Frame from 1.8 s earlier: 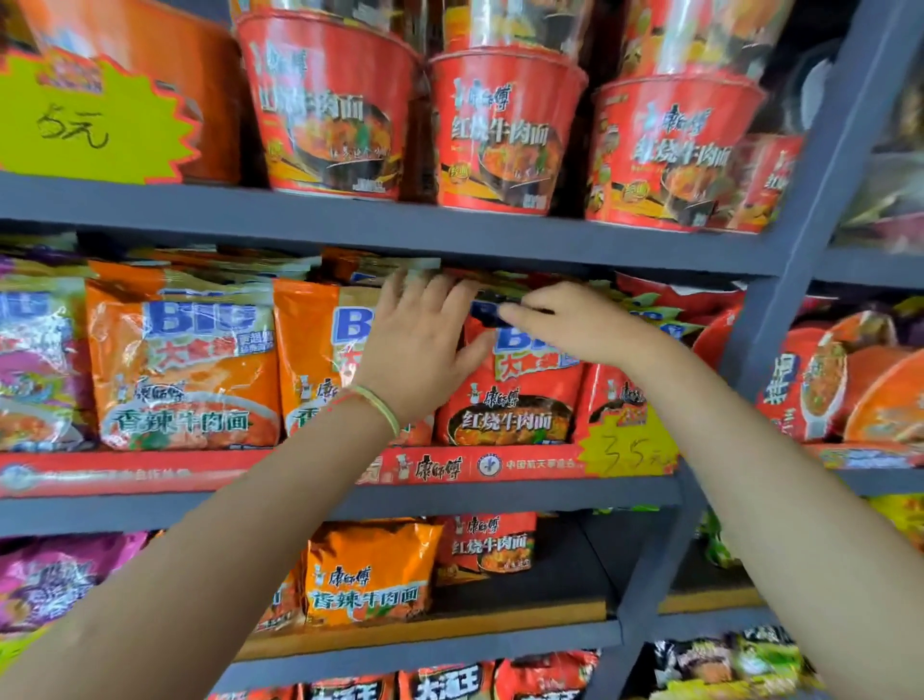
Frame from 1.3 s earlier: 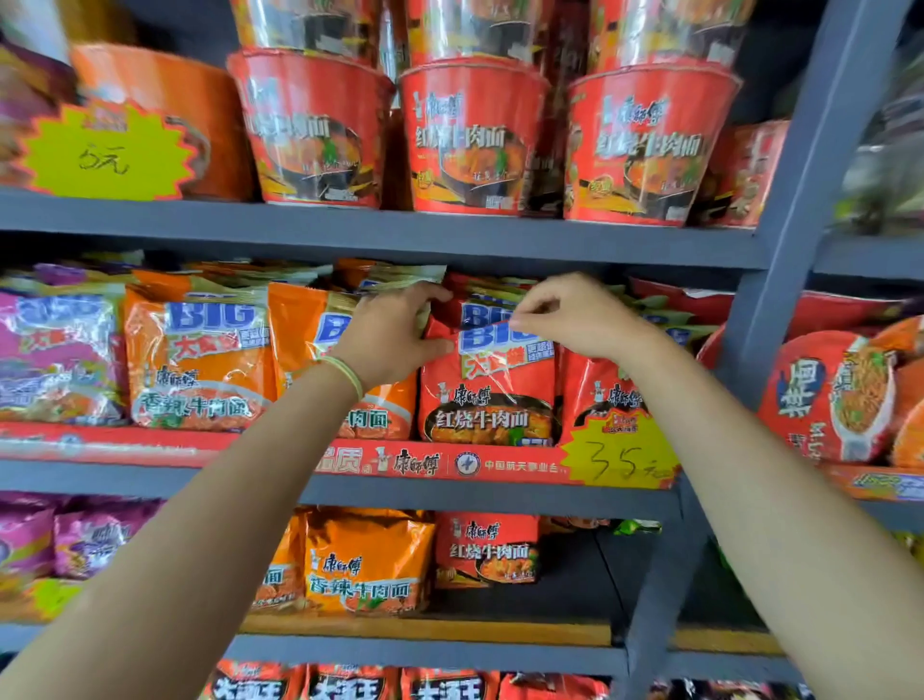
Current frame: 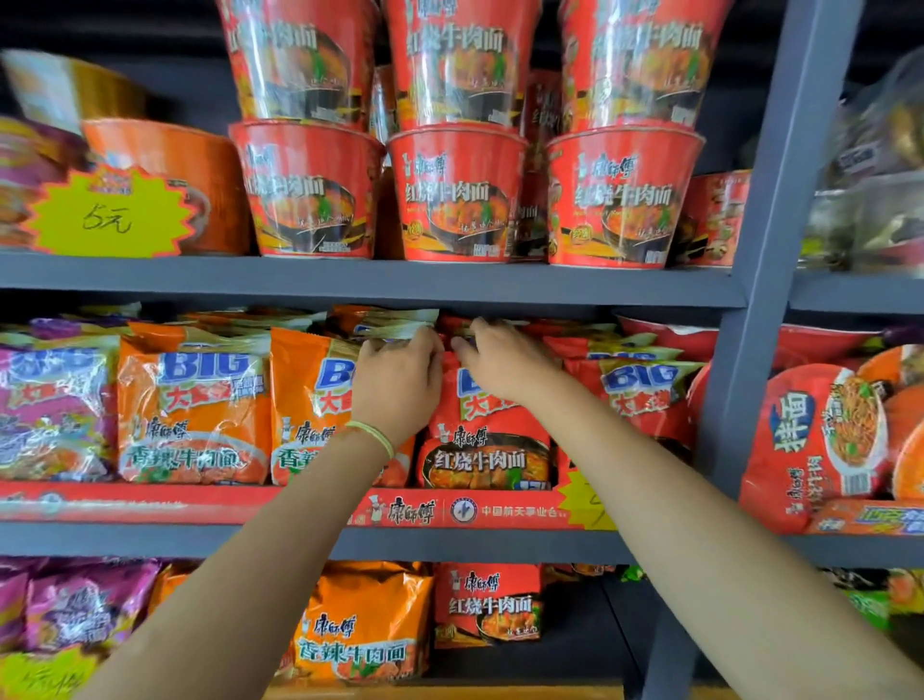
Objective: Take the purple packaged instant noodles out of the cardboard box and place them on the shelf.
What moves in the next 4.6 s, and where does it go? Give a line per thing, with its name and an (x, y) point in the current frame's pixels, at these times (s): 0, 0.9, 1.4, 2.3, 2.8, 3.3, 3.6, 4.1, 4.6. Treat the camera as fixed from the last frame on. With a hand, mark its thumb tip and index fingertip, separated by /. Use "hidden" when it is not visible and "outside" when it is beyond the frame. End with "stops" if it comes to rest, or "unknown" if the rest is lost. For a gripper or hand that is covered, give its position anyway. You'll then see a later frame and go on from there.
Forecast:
left hand: (432, 351)/(426, 357) (429, 350)/(428, 349) (489, 421)/(430, 360) (490, 434)/(415, 365) (495, 454)/(423, 358) (497, 448)/(457, 351) (539, 433)/(495, 353) (539, 437)/(505, 365) (537, 426)/(507, 350)
right hand: (456, 337)/(475, 337) (447, 323)/(444, 342) (444, 331)/(457, 346) (411, 358)/(435, 352) (401, 320)/(427, 345) (447, 373)/(468, 353) (509, 373)/(507, 344) (561, 359)/(572, 374) (479, 329)/(484, 337)

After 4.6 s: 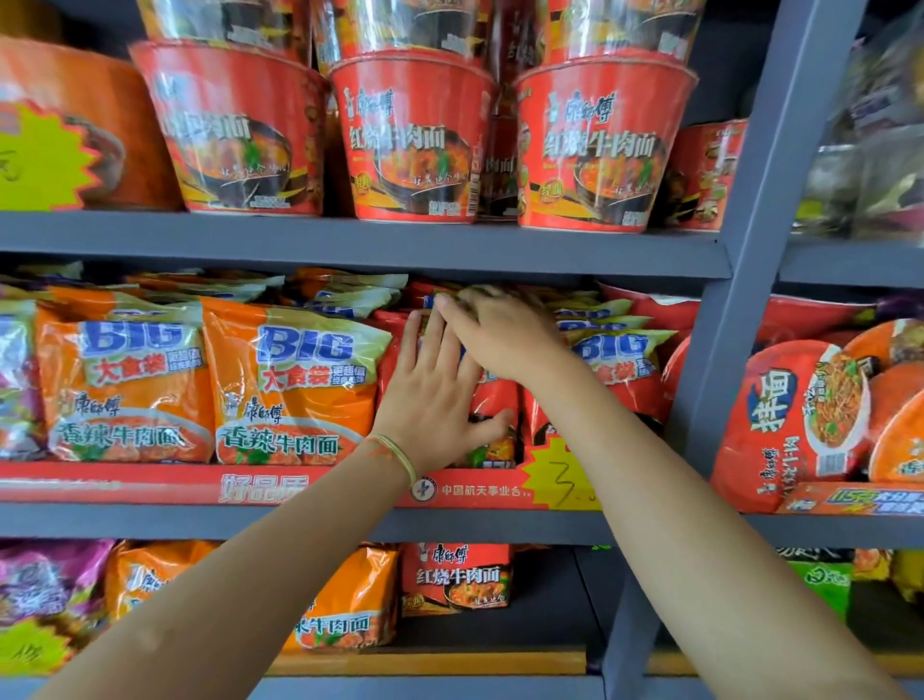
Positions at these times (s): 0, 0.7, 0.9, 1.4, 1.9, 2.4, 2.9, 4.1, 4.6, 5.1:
left hand: (505, 402)/(475, 320) (334, 352)/(324, 310) (342, 365)/(346, 328) (374, 369)/(351, 308) (420, 396)/(357, 303) (420, 392)/(351, 303) (446, 411)/(428, 321) (570, 397)/(505, 331) (539, 319)/(530, 346) (507, 318)/(499, 317)
right hand: (444, 297)/(454, 305) (437, 327)/(445, 320) (403, 325)/(426, 330) (396, 315)/(411, 322) (435, 307)/(441, 319) (445, 300)/(453, 326) (522, 294)/(510, 292) (564, 312)/(583, 306) (581, 291)/(586, 328) (538, 329)/(559, 309)

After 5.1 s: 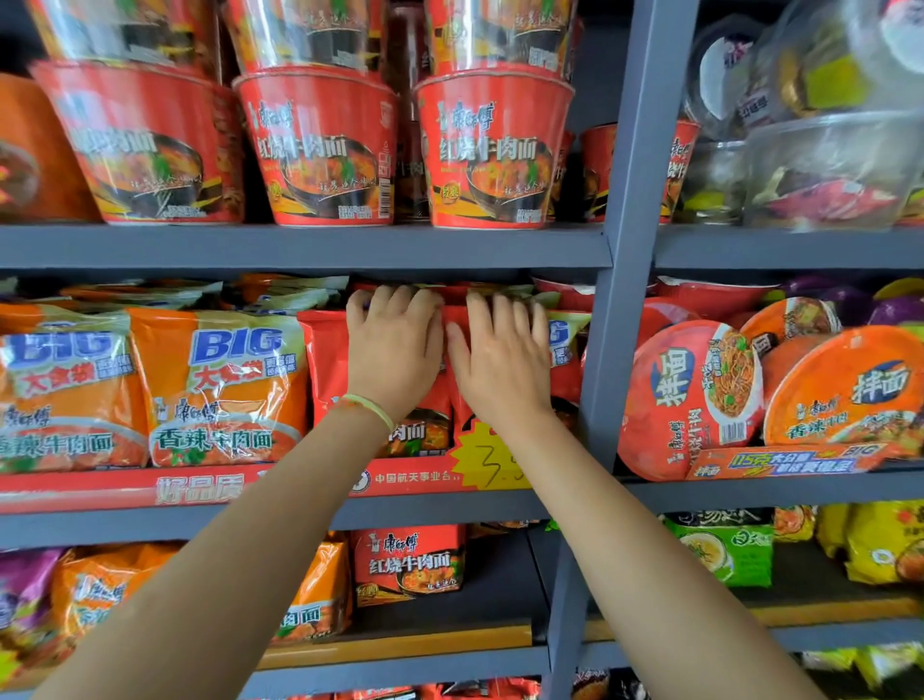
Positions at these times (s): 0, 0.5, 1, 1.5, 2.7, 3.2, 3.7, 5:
left hand: (429, 313)/(426, 313) (414, 358)/(398, 314) (350, 352)/(334, 301) (122, 412)/(90, 350) outside outside outside outside
right hand: (460, 322)/(482, 302) (455, 317)/(479, 301) (412, 297)/(428, 274) (152, 369)/(162, 312) outside outside outside outside

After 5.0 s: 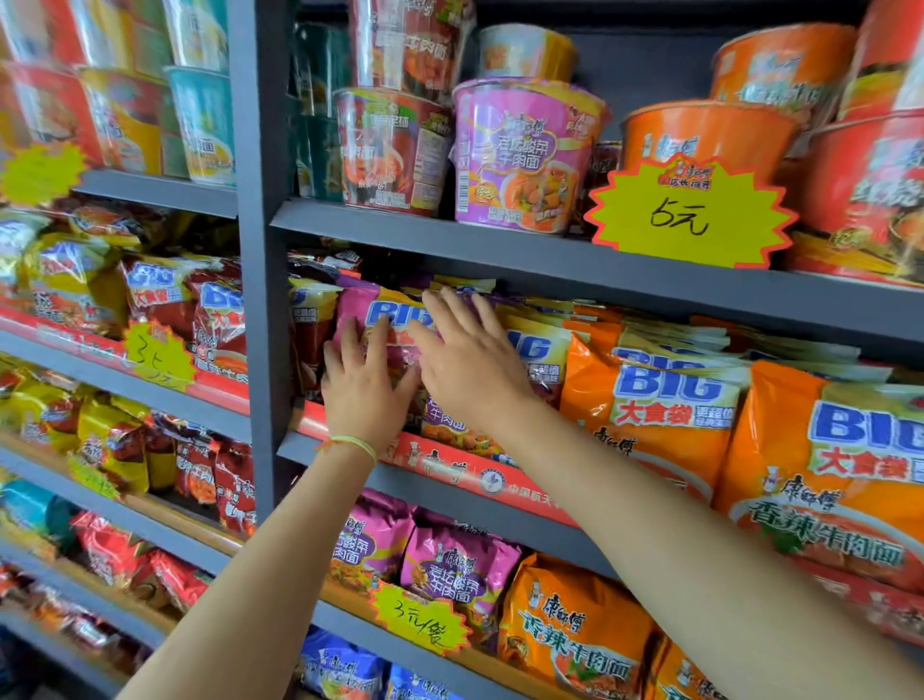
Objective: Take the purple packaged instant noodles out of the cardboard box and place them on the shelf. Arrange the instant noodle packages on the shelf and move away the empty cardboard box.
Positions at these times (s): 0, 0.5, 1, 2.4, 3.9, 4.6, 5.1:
left hand: (419, 363)/(381, 330) (424, 370)/(410, 348) (320, 488)/(325, 497) unknown
right hand: (428, 345)/(415, 313) (453, 377)/(451, 328) (389, 496)/(387, 506) outside outside outside outside

